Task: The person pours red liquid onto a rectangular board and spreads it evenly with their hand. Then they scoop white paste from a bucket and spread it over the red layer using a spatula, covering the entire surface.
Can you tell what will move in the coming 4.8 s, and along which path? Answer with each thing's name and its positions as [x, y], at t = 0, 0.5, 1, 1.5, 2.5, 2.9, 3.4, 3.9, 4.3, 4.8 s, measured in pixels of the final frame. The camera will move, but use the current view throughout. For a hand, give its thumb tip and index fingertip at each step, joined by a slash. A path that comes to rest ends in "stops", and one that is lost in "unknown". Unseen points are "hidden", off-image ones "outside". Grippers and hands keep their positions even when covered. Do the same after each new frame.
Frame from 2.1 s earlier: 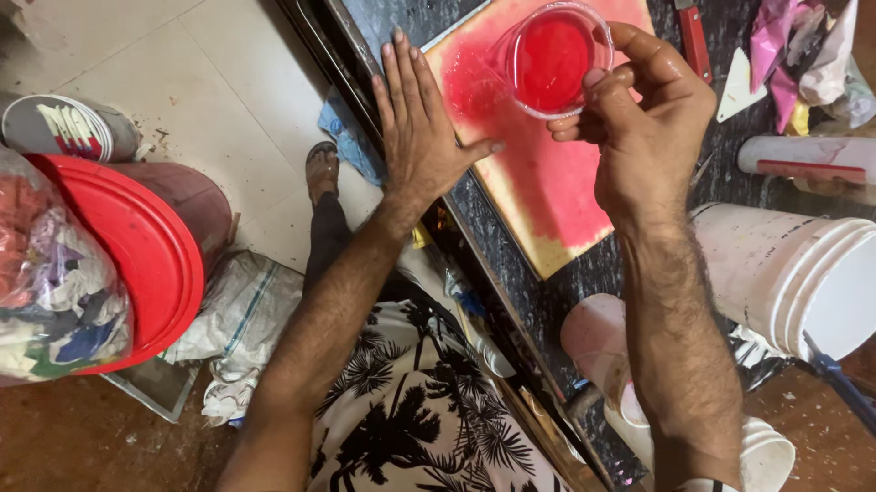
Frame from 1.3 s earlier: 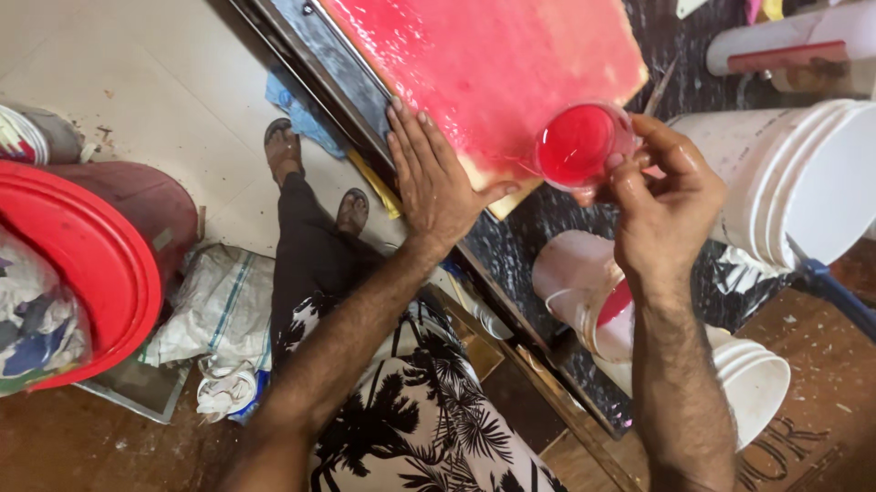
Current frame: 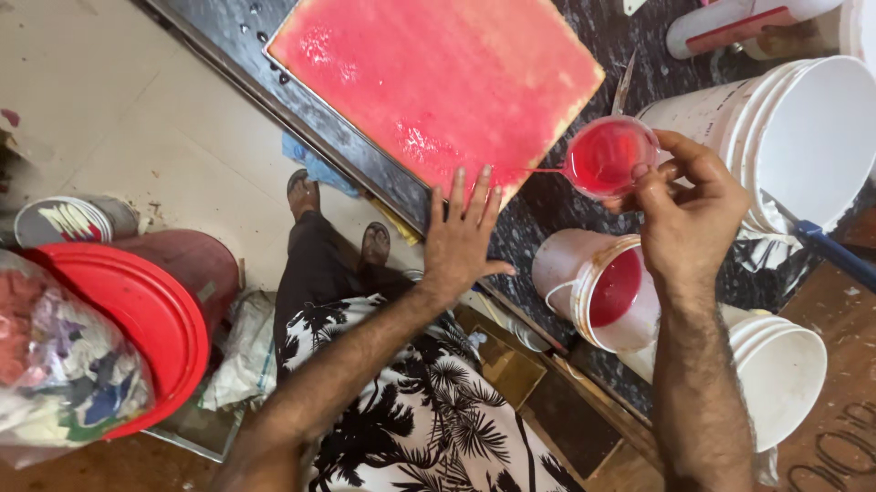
clear plastic cup: [609, 157] outside outside outside [752, 33] [677, 153] [717, 264] [654, 266] [646, 245] [689, 213]
left hand: [515, 270]/[492, 178] [423, 89]/outside [485, 9]/outside [494, 71]/outside [542, 188]/[598, 107] [581, 110]/[620, 76] [528, 243]/[572, 179] [558, 140]/[564, 94] [520, 149]/[527, 104] [390, 82]/outside
right hand: [640, 163]/[651, 134] outside outside outside [756, 62]/[774, 55] [677, 175]/[694, 177] [724, 282]/[736, 289] [635, 284]/[640, 256] [669, 267]/[665, 239] [707, 229]/[717, 205]

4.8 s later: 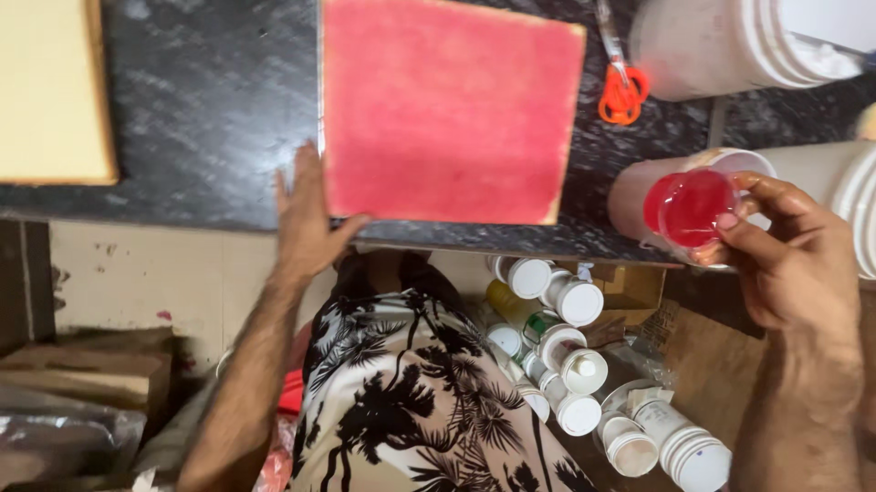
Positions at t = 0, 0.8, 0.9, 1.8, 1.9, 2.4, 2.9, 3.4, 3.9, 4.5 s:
clear plastic cup: [698, 208] [441, 71] [451, 35] outside outside [644, 27] [678, 25] [666, 53] [650, 162] [718, 56]
left hand: [373, 214]/[308, 148] [395, 169]/[330, 76] [401, 155]/[336, 60] [425, 118]/[364, 8] [444, 100]/outside [481, 153]/[445, 37] [515, 191]/[499, 83] [525, 217]/[538, 109] [484, 207]/[475, 139] [551, 198]/[557, 97]
right hand: [725, 220]/[730, 187] [486, 71]/[471, 29] [497, 36]/outside outside outside [688, 29]/[697, 9] [722, 24]/[732, 1] [730, 31]/[731, 42] [679, 172]/[694, 151] [749, 64]/[774, 40]

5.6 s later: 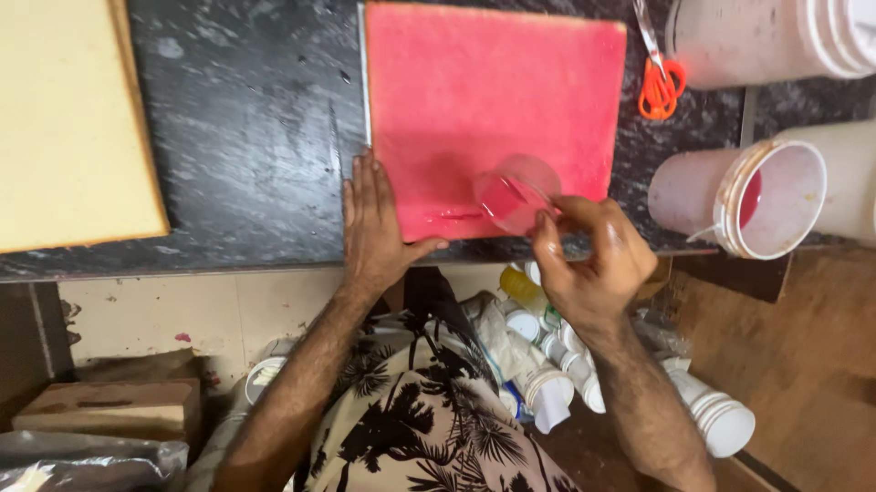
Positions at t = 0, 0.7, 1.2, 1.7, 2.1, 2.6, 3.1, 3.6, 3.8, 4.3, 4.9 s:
clear plastic cup: [517, 194] [543, 37] [785, 236] [712, 247] [771, 253] [645, 144] [550, 32] [667, 36] [608, 22] outside [613, 43]
left hand: [446, 241]/[375, 162] [505, 250]/[489, 151] [519, 148]/[474, 57] [498, 115]/[436, 26] [503, 249]/[487, 165] [429, 155]/[366, 59] [408, 126]/[315, 19] [487, 211]/[451, 103] [421, 144]/[341, 44] [421, 115]/[330, 15] [443, 204]/[379, 108]
right hand: [548, 208]/[564, 201] [576, 78]/[588, 92] [811, 256]/[830, 249] [712, 258]/[705, 229] [802, 278]/[804, 238] [698, 156]/[703, 116] [603, 30]/outside [717, 47]/outside [655, 21]/outside outside [661, 53]/[671, 14]

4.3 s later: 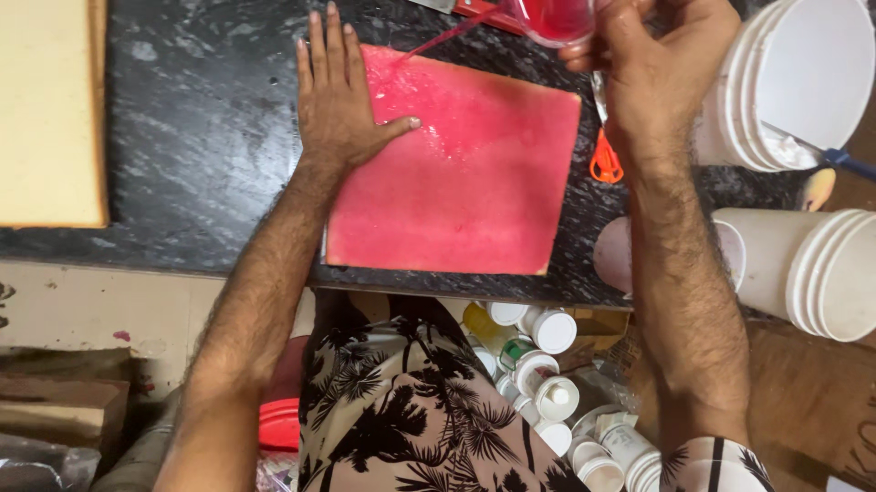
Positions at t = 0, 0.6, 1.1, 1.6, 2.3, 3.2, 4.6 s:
clear plastic cup: [552, 14] [603, 70] [644, 112] [585, 219] [585, 186] [609, 186] [648, 198]
left hand: [423, 126]/[349, 27] [437, 211]/[385, 115] [487, 194]/[489, 80] [434, 278]/[411, 187] [450, 190]/[409, 90] [518, 295]/[524, 212] [500, 257]/[487, 183]
right hand: outside [645, 82]/[653, 51] [686, 131]/[700, 106] [615, 235]/[628, 216] [601, 207]/[618, 196] [620, 209]/[640, 218] [647, 229]/[657, 240]

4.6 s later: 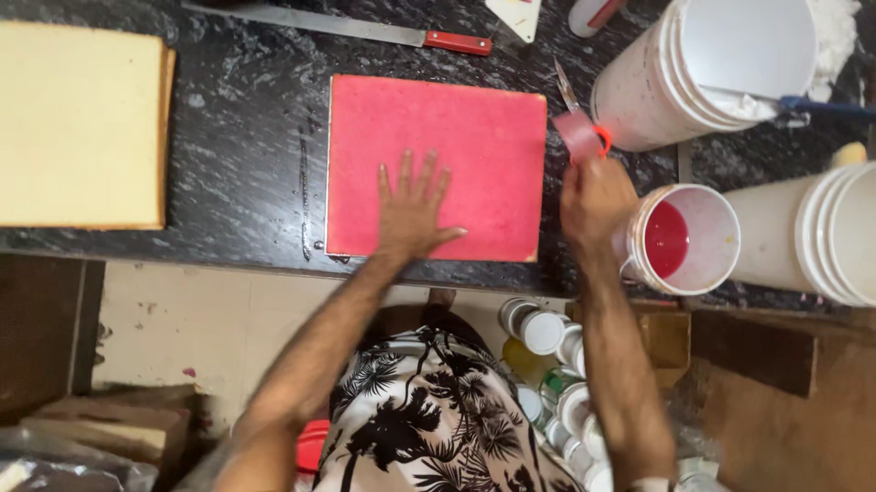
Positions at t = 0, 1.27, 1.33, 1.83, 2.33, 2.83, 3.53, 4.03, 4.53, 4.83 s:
clear plastic cup: [579, 137] [661, 251] [656, 243] [775, 143] stops
small white bucket of red syrup: [676, 239] [676, 239] [676, 239] [676, 239] [676, 239] [661, 250] [755, 122] [767, 127] [720, 177] [720, 177]
large white bucket of cream: [705, 71] [705, 71] [705, 71] [705, 71] [705, 71] [765, 77] [694, 84] [722, 117] [735, 225] [751, 268]
blue-handled spatula: [788, 102] [788, 102] [788, 102] [788, 102] [788, 102] [788, 102] [788, 102] [788, 102] [845, 305] [825, 322]
left hand: [463, 226]/[437, 157] [189, 173]/[116, 140] [202, 174]/[134, 139] unknown
right hand: [582, 166]/[589, 172] [689, 277]/[702, 268] [677, 280]/[695, 269] [730, 387]/[755, 382] outside/[856, 359] [723, 285]/[720, 276] [809, 148]/[795, 155] [813, 147]/[786, 133] [805, 355]/[799, 325] [786, 357]/[815, 334]

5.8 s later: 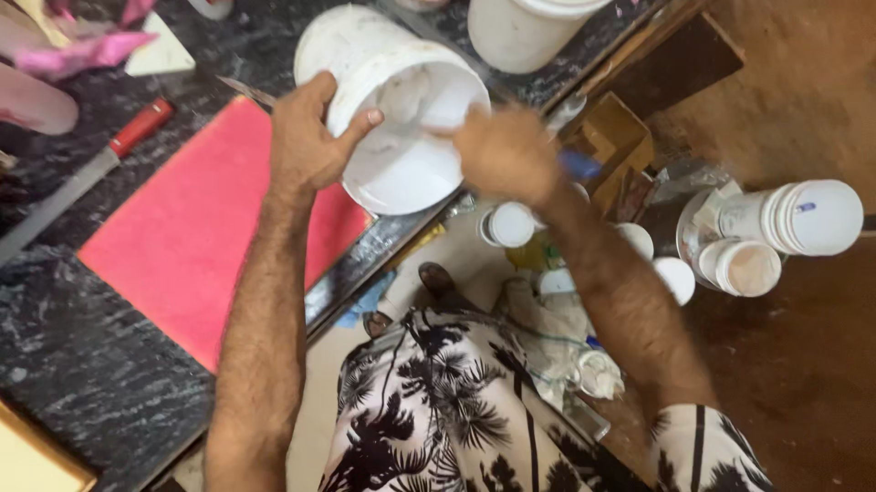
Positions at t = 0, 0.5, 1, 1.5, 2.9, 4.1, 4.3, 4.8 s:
large white bucket of cream: [393, 107] [386, 105] [386, 90] [386, 89] [400, 80] [378, 58] [361, 71] [338, 49]
blue-handled spatula: [458, 135] [428, 164] [449, 160] [428, 170] [429, 178] [428, 206] [427, 168] [477, 221]
left hand: [382, 115]/[330, 114] [388, 120]/[329, 124] [393, 131]/[335, 132] [401, 137]/[344, 135] [408, 143]/[347, 140] [394, 144]/[335, 143] [353, 127]/[317, 142] [349, 94]/[295, 122]
right hand: [448, 154]/[414, 124] [466, 170]/[438, 147] [441, 175]/[428, 140] [441, 196]/[413, 161] [430, 192]/[422, 167] [429, 205]/[419, 173] [433, 199]/[429, 159] [505, 256]/[489, 215]

